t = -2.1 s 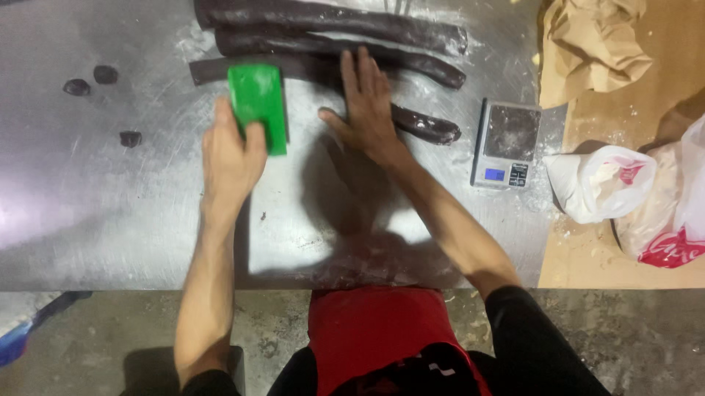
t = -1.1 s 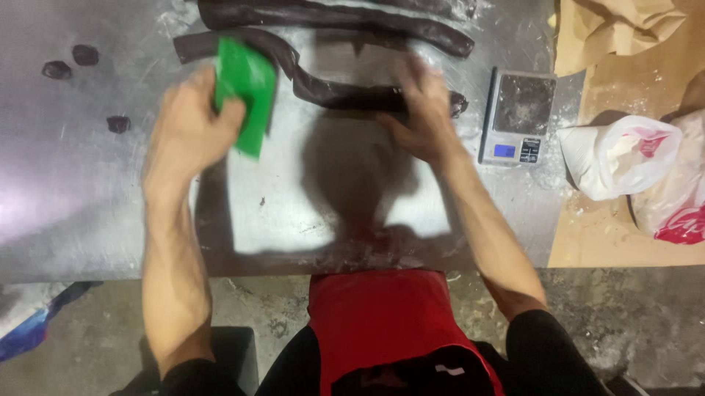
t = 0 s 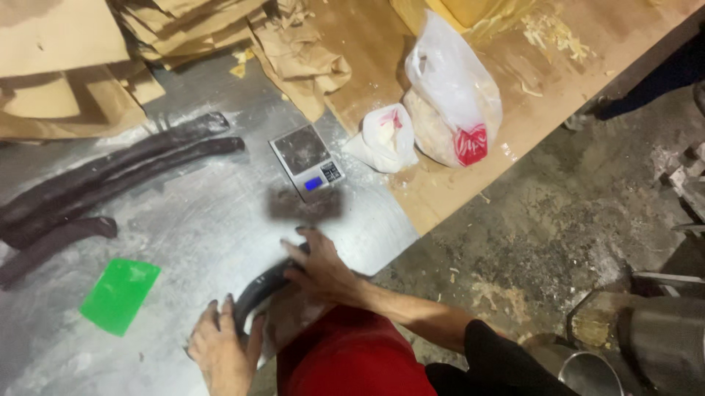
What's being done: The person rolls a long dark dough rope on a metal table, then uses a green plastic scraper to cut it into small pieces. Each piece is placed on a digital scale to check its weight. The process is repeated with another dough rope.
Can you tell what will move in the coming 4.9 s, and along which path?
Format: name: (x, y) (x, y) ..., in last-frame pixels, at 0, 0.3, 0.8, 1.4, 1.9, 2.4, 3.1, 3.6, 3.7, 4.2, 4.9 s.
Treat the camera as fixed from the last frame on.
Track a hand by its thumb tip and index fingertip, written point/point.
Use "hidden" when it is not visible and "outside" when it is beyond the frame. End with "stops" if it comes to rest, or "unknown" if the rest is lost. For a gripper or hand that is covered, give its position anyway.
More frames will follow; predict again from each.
long dark dough rope: (262, 286) (261, 282) (260, 289) (218, 257) (259, 294) (259, 291) (244, 301) (237, 272) (244, 285) (248, 279) (257, 287)
left hand: (258, 319)/(229, 298) (254, 330)/(213, 312) (237, 323)/(209, 315) (210, 246)/(158, 232) (275, 304)/(240, 286) (272, 307)/(233, 286) (296, 285)/(266, 261) (282, 236)/(258, 211) (305, 264)/(285, 237) (317, 256)/(285, 230) (256, 285)/(216, 267)
right hand: (289, 278)/(285, 246) (291, 259)/(305, 224) (297, 264)/(302, 250) (225, 236)/(225, 195) (282, 316)/(275, 266) (297, 300)/(289, 255) (306, 286)/(297, 245) (277, 246)/(276, 205) (295, 268)/(287, 227) (306, 253)/(301, 214) (307, 270)/(304, 231)

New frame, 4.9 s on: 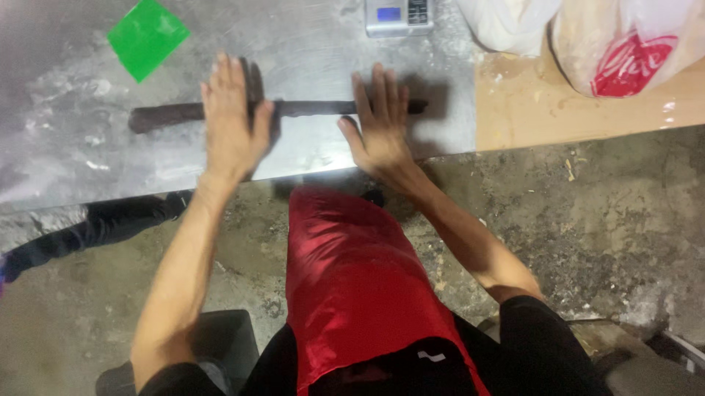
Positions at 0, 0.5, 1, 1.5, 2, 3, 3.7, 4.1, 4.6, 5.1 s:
long dark dough rope: (278, 108) (303, 91) (310, 96) (317, 110) (317, 120) (305, 100) (282, 116) (273, 129) (256, 120) (258, 106)
left hand: (276, 103)/(244, 60) (268, 105)/(247, 57) (235, 112)/(212, 67) (203, 122)/(172, 83) (173, 132)/(143, 96) (149, 124)/(108, 88) (192, 106)/(163, 66) (276, 135)/(253, 91) (282, 133)/(256, 93) (285, 103)/(249, 60)
right hand: (339, 122)/(356, 74) (247, 113)/(256, 61) (224, 127)/(229, 74) (196, 141)/(199, 91) (183, 161)/(177, 110) (156, 143)/(153, 92) (267, 85)/(258, 39) (270, 139)/(275, 85) (284, 143)/(287, 95) (284, 122)/(288, 72)

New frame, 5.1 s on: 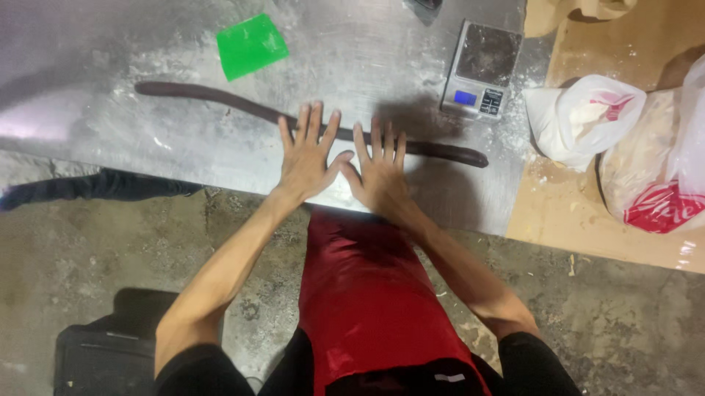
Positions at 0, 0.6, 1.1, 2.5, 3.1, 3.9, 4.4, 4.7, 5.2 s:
green plastic scraper: (251, 46) (260, 63) (376, 109) (475, 166) (386, 150) (372, 164) (422, 174) (475, 172) (474, 170)
long dark dough rope: (313, 126) (295, 140) (289, 135) stops
small dark dough piece: hidden hidden hidden (479, 179) (486, 52) (477, 47) (495, 113) hidden hidden
left hand: (348, 141)/(330, 97) (258, 79)/(236, 63) (362, 118)/(359, 112) (460, 192)/(453, 177) (383, 166)/(374, 155) (367, 177)/(358, 165) (412, 193)/(406, 180) (460, 196)/(452, 184) (462, 198)/(456, 186)
right hand: (343, 158)/(361, 117) (462, 179)/(483, 147) (443, 200)/(477, 167) (472, 186)/(482, 170) (512, 58)/(519, 35) (481, 13)/(483, 25) (482, 112)/(482, 119) (467, 191)/(478, 166) (474, 190)/(476, 175)

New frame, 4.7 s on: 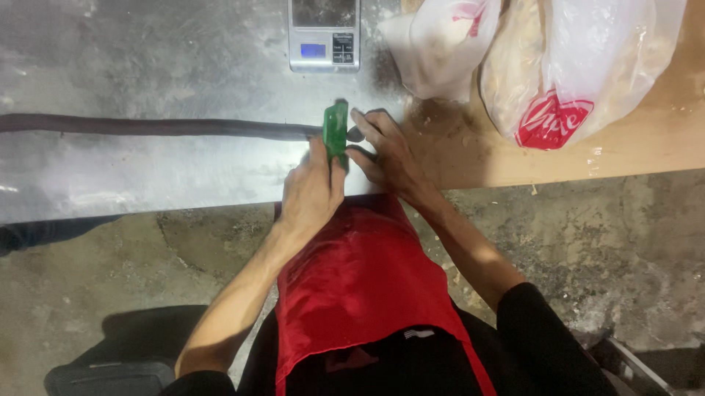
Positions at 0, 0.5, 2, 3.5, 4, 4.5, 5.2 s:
green plastic scraper: (335, 130) (344, 126) (240, 142) (284, 127) (248, 134) (251, 135) (332, 139)
small dark dough piece: (355, 134) (358, 138) outside (349, 67) outside outside hidden
left hand: (335, 158)/(325, 147) (348, 158)/(340, 146) (244, 159)/(237, 147) (286, 147)/(276, 136) (250, 151)/(242, 139) (253, 153)/(247, 142) (324, 178)/(317, 159)
right hand: (351, 149)/(352, 119) (358, 146)/(354, 129) outside (347, 73)/(343, 57) outside outside (349, 143)/(351, 130)

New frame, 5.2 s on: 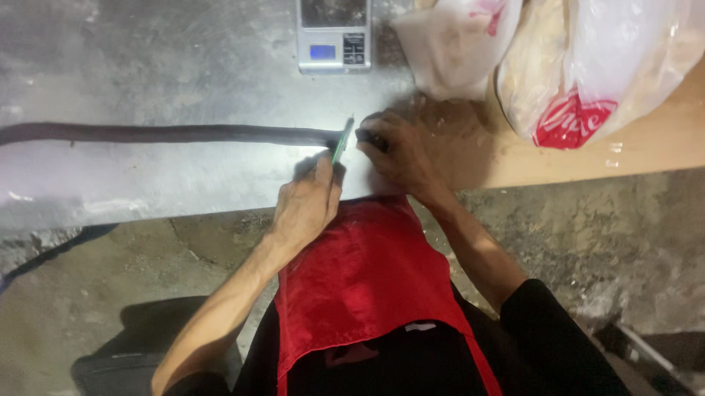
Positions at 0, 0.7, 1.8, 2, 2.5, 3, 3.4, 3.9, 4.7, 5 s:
green plastic scraper: (343, 141) (315, 139) (269, 144) (272, 145) (325, 129) (309, 120) (310, 132) (294, 132) (280, 132) (287, 129)
small dark dough piece: (365, 135) (364, 119) outside outside (384, 88) hidden hidden hidden hidden hidden
left hand: (335, 181)/(327, 161) (312, 160)/(307, 147) (271, 161)/(268, 153) (273, 162)/(270, 153) (328, 164)/(317, 154) (315, 159)/(311, 151) (317, 171)/(309, 163) (300, 168)/(292, 162) (288, 166)/(279, 160) (298, 159)/(288, 152)
right hand: (360, 144)/(362, 130) (363, 132)/(360, 112) outside outside (365, 96)/(363, 92) (347, 146)/(347, 124) (348, 149)/(348, 122) (351, 152)/(355, 124) stops

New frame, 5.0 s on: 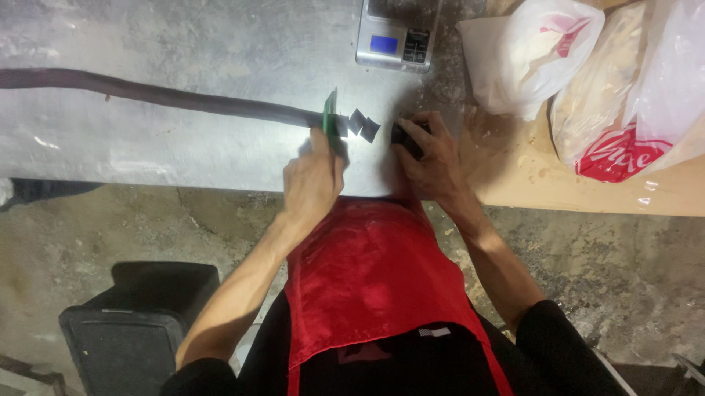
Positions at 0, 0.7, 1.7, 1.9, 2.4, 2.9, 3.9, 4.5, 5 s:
green plastic scraper: (331, 117) (266, 118) (245, 130) (261, 137) (387, 106) (362, 110) (272, 115) (247, 111) (261, 131)
small dark dough piece: (399, 133) outside outside outside (402, 117) (415, 101) outside outside hidden
left hand: (337, 148)/(328, 140) (267, 136)/(261, 122) (247, 145)/(243, 139) (263, 155)/(261, 145) (378, 144)/(371, 129) (355, 130)/(351, 108) (273, 131)/(270, 110) (246, 127)/(245, 112) (262, 145)/(260, 136)
right hand: (395, 147)/(400, 119) outside (409, 3)/outside (413, 16)/outside (402, 132)/(406, 102) (409, 108)/(417, 87) outside outside (341, 90)/(348, 35)

